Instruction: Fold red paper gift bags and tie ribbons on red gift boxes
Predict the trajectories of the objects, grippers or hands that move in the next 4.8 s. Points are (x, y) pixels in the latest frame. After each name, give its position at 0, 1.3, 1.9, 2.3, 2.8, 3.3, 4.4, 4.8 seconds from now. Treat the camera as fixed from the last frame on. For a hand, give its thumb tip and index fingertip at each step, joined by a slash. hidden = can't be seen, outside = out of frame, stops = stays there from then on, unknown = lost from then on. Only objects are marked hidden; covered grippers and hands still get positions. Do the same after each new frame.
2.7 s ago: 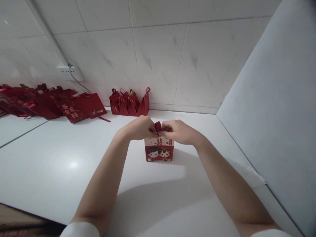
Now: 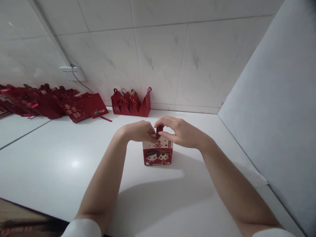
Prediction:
left hand: (157, 142)/(150, 143) (155, 143)/(147, 142) (157, 138)/(158, 139) (156, 136)/(156, 137) (157, 137)/(156, 138) (157, 137)/(154, 140) stops
right hand: (163, 133)/(156, 132) (175, 137)/(178, 139) (173, 137)/(172, 140) (173, 136)/(174, 139) (174, 136)/(174, 138) (173, 136)/(174, 138) (168, 134)/(161, 138) (168, 135)/(163, 140)

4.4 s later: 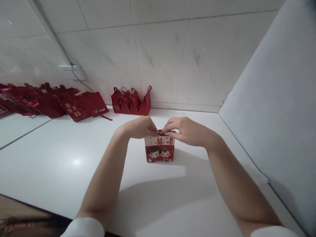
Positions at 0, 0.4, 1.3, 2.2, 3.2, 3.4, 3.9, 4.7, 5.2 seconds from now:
red gift box with cartoon couple: (160, 148) (160, 148) (159, 150) (160, 149) (158, 148) (158, 149) (157, 148) (158, 143) (154, 134)
left hand: (158, 136)/(154, 140) (160, 136)/(155, 140) (156, 132)/(157, 138) (157, 133)/(157, 137) (156, 133)/(154, 137) (158, 139)/(154, 139) (157, 135)/(149, 139) (152, 138)/(148, 137) (143, 125)/(149, 126)
right hand: (169, 133)/(161, 137) (168, 134)/(164, 139) (167, 135)/(161, 137) (163, 133)/(161, 134) (160, 135)/(160, 130) (165, 132)/(164, 136) (163, 131)/(162, 135) (171, 131)/(174, 133) (164, 128)/(165, 135)

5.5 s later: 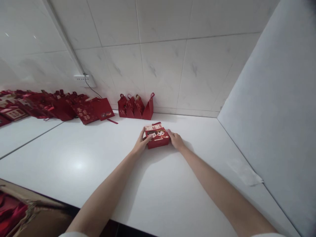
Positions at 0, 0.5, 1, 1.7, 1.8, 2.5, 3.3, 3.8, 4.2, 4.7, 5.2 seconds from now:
left hand: (153, 135)/(145, 127) (149, 135)/(153, 136) (148, 134)/(154, 133) (148, 134)/(153, 134) (148, 134)/(154, 134) (150, 134)/(154, 133) (149, 134)/(153, 134) (144, 131)/(150, 132) (143, 131)/(150, 132) stops
right hand: (168, 130)/(162, 136) (159, 150)/(160, 135) (160, 147)/(161, 137) (161, 148)/(163, 134) (160, 149)/(162, 134) (161, 148)/(164, 131) (162, 148)/(150, 146) (160, 146)/(161, 134) (162, 146)/(159, 137) (160, 150)/(159, 139) (159, 151)/(159, 137)

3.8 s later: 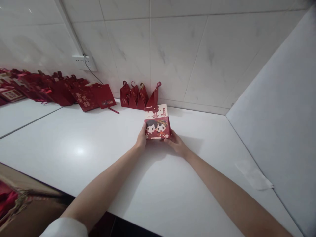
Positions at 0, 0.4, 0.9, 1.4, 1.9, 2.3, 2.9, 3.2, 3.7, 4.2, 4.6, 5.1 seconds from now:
red gift box with cartoon couple: (157, 123) (158, 123) (158, 124) (161, 126) (160, 125) (160, 125) (159, 124) (155, 125) (144, 139) (145, 139) (142, 140) (143, 141)
left hand: (147, 122)/(153, 124) (146, 122)/(153, 124) (143, 124)/(151, 123) (146, 125)/(153, 124) (146, 124)/(153, 124) (146, 124)/(153, 124) (146, 123)/(153, 124) (145, 122)/(149, 123) (125, 110)/(135, 116) (152, 131)/(143, 131) (139, 128)/(139, 132) (144, 124)/(144, 128)
right hand: (164, 140)/(165, 127) (167, 140)/(164, 130) (164, 144)/(163, 132) (163, 146)/(163, 130) (162, 145)/(163, 130) (162, 145)/(163, 130) (163, 143)/(164, 130) (162, 141)/(166, 125) (168, 133)/(162, 138) (167, 136)/(162, 141) (165, 138)/(162, 142) (164, 139)/(161, 142)

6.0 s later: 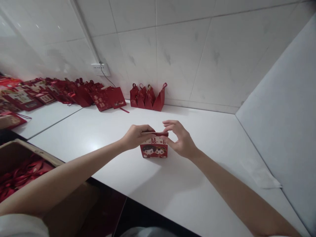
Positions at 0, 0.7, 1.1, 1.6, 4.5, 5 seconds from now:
red gift box with cartoon couple: (154, 145) (157, 152) (158, 152) (158, 152) (160, 155) (160, 154)
left hand: (154, 135)/(154, 134) (155, 141)/(158, 139) stops
right hand: (163, 137)/(164, 133) (164, 142)/(159, 143) (164, 142)/(159, 142) (164, 142)/(159, 142) (167, 143)/(169, 146) (166, 143)/(172, 147)

